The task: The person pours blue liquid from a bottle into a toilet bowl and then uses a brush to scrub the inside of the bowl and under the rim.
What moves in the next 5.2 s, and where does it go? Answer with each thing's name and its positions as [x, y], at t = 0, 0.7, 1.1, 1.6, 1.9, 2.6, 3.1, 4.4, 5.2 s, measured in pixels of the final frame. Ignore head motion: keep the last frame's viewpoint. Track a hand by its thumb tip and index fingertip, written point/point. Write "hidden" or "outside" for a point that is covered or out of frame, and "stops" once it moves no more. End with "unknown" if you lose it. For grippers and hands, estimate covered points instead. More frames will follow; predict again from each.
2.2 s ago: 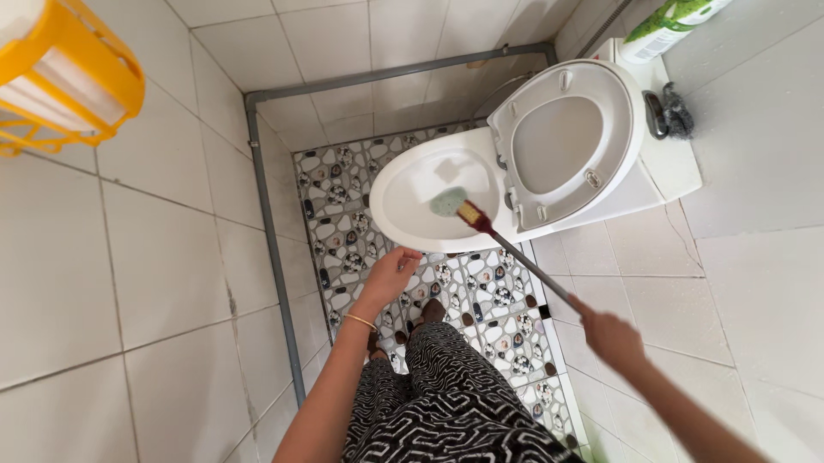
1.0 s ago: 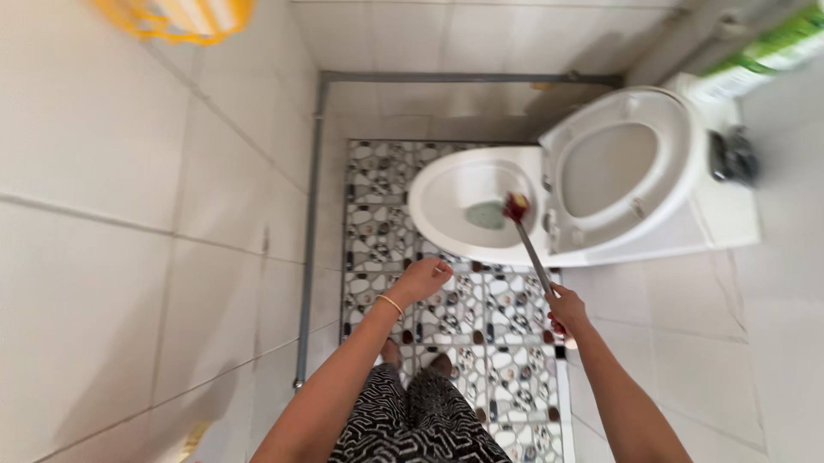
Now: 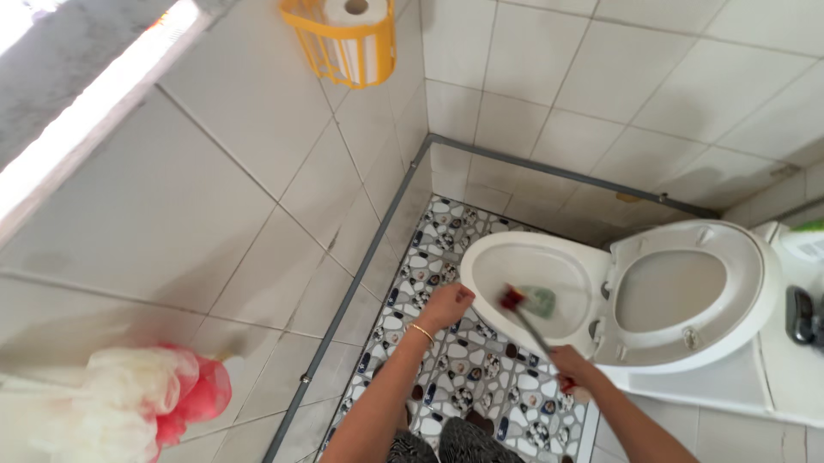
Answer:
red toilet brush with long grey handle: [536, 336] [562, 366] [544, 354] [512, 333] [500, 327] [517, 278] [552, 266] [523, 283] [530, 247]
left hand: [473, 299]/[470, 298] [474, 320]/[472, 318] [469, 319]/[468, 317] [454, 306]/[453, 305] [446, 311]/[445, 311] [447, 299]/[449, 300] [444, 276]/[447, 279] [486, 264]/[483, 275] [522, 256]/[517, 254]
right hand: [544, 352]/[540, 359] [557, 374]/[550, 376] [548, 368]/[542, 373] [516, 360]/[510, 367] [484, 347]/[477, 350] [490, 286]/[491, 295] [528, 271]/[530, 276] [501, 288]/[498, 294] [547, 352]/[535, 344]

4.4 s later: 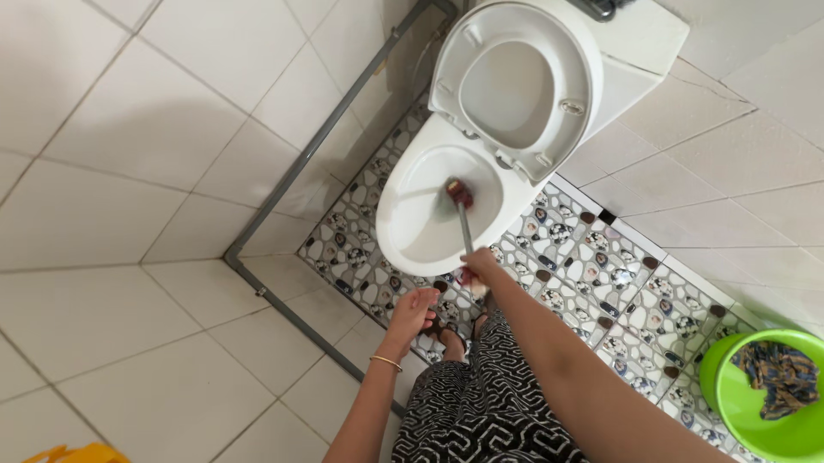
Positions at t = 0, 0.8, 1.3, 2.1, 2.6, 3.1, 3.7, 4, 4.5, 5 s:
red toilet brush with long grey handle: [466, 234] [435, 219] [502, 244] [472, 222] [479, 262] [445, 168] [477, 210] [427, 174] [459, 245] [416, 178]
left hand: [428, 291]/[437, 294] [439, 232]/[436, 236] [505, 295]/[502, 297] [463, 254]/[459, 252] [475, 307]/[478, 299] [460, 185]/[460, 176] [458, 249]/[455, 250] [414, 191]/[424, 189] [452, 279]/[442, 278] [393, 190]/[405, 193]
right hand: [459, 258]/[463, 264] [540, 281]/[527, 282] [586, 296]/[572, 294] [573, 300]/[564, 299] [588, 308]/[579, 305] [603, 313]/[593, 308] [596, 309]/[587, 304] [603, 301]/[598, 296] [552, 230]/[553, 219] [599, 292]/[597, 286]

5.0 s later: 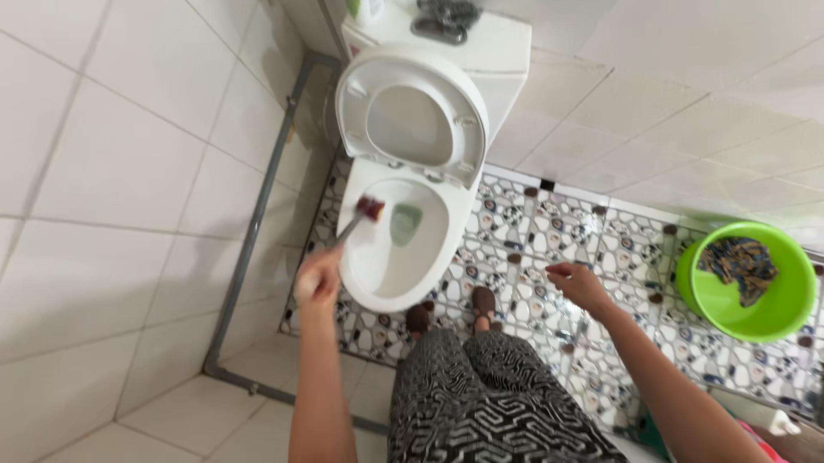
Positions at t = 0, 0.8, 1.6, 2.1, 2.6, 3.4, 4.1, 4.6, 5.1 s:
red toilet brush with long grey handle: [344, 237] [390, 257] [414, 282] [410, 235] [387, 244] [402, 219] [429, 246] [414, 248] [358, 265]
left hand: [325, 255]/[339, 254] [403, 278]/[395, 283] [422, 286]/[428, 318] [340, 307]/[348, 310] [336, 319]/[348, 320] [333, 318]/[343, 314] [347, 168]/[348, 167] [420, 55]/[414, 35] [419, 69]/[419, 49]
right hand: [551, 279]/[548, 272] [543, 292]/[541, 285] [414, 285]/[414, 292] [413, 239]/[417, 241] [385, 267]/[387, 262] [398, 227]/[399, 231] [431, 266]/[436, 271] [413, 276]/[414, 271] [341, 288]/[357, 277]

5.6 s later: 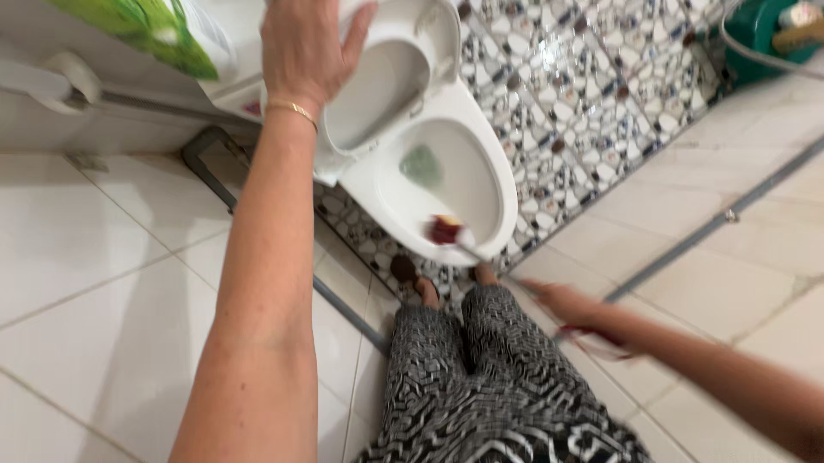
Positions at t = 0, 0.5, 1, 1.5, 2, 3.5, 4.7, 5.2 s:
red toilet brush with long grey handle: [515, 280] [509, 230] [532, 245] [537, 252] [497, 256] [542, 204] [534, 249] [495, 252]
left hand: [371, 2]/[334, 4] [373, 10]/[345, 11] [375, 10]/outside [368, 14]/outside [371, 15]/outside [450, 262]/[441, 238] [414, 269]/[416, 263] [416, 266]/[418, 262]
right hand: [529, 300]/[514, 279] [540, 241]/[519, 228] [546, 250]/[535, 242] [550, 271]/[530, 256] [515, 271]/[501, 253] [554, 210]/[543, 201] [549, 260]/[534, 247] [521, 264]/[507, 250]

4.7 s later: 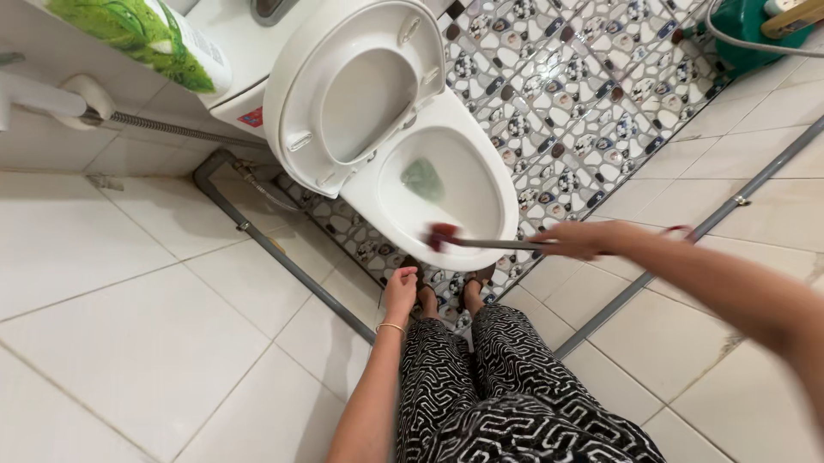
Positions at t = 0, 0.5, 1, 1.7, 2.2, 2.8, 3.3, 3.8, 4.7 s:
red toilet brush with long grey handle: [528, 246] [489, 249] [521, 250] [492, 253] [521, 252] [513, 254] [502, 249] [546, 258] [523, 257]
left hand: [414, 276]/[415, 270] [415, 272]/[417, 269] [411, 267]/[414, 263] [425, 266]/[428, 263] [427, 264]/[430, 259] [427, 264]/[430, 259] [419, 270]/[421, 267] [415, 266]/[418, 264] [406, 259]/[410, 256]
right hand: [543, 254]/[528, 244] [514, 259]/[501, 248] [535, 256]/[524, 250] [516, 263]/[501, 250] [539, 263]/[520, 250] [542, 270]/[524, 253] [526, 263]/[508, 247] [562, 271]/[543, 254] [547, 271]/[530, 256]

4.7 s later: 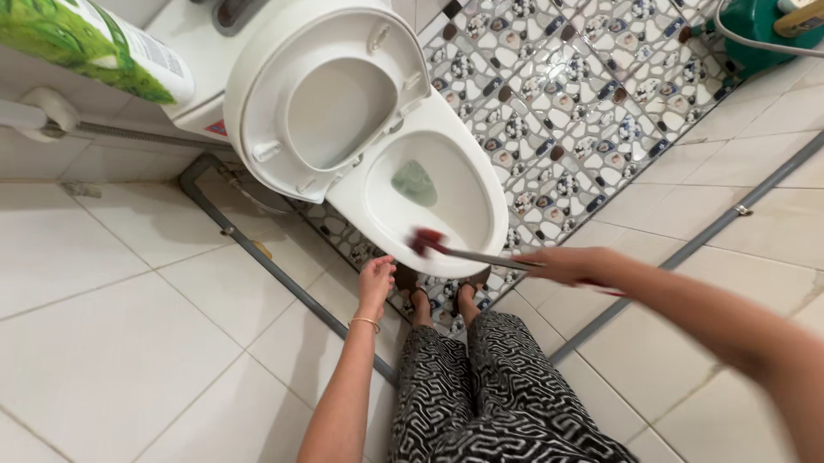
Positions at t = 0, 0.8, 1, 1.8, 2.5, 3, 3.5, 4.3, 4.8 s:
red toilet brush with long grey handle: [505, 262] [480, 254] [488, 244] [456, 229] [466, 268] [444, 220] [467, 252] [471, 260] [444, 237]
left hand: [387, 263]/[392, 260] [391, 263]/[395, 258] [392, 270]/[397, 265] [467, 246]/[468, 251] [470, 278]/[475, 273] [459, 237]/[458, 241] [474, 271]/[473, 275] [483, 289]/[481, 287] [451, 258]/[447, 255]
right hand: [528, 277]/[512, 261] [508, 274]/[492, 256] [512, 258]/[497, 236] [509, 258]/[503, 254] [551, 272]/[546, 267] [563, 255]/[555, 249] stops

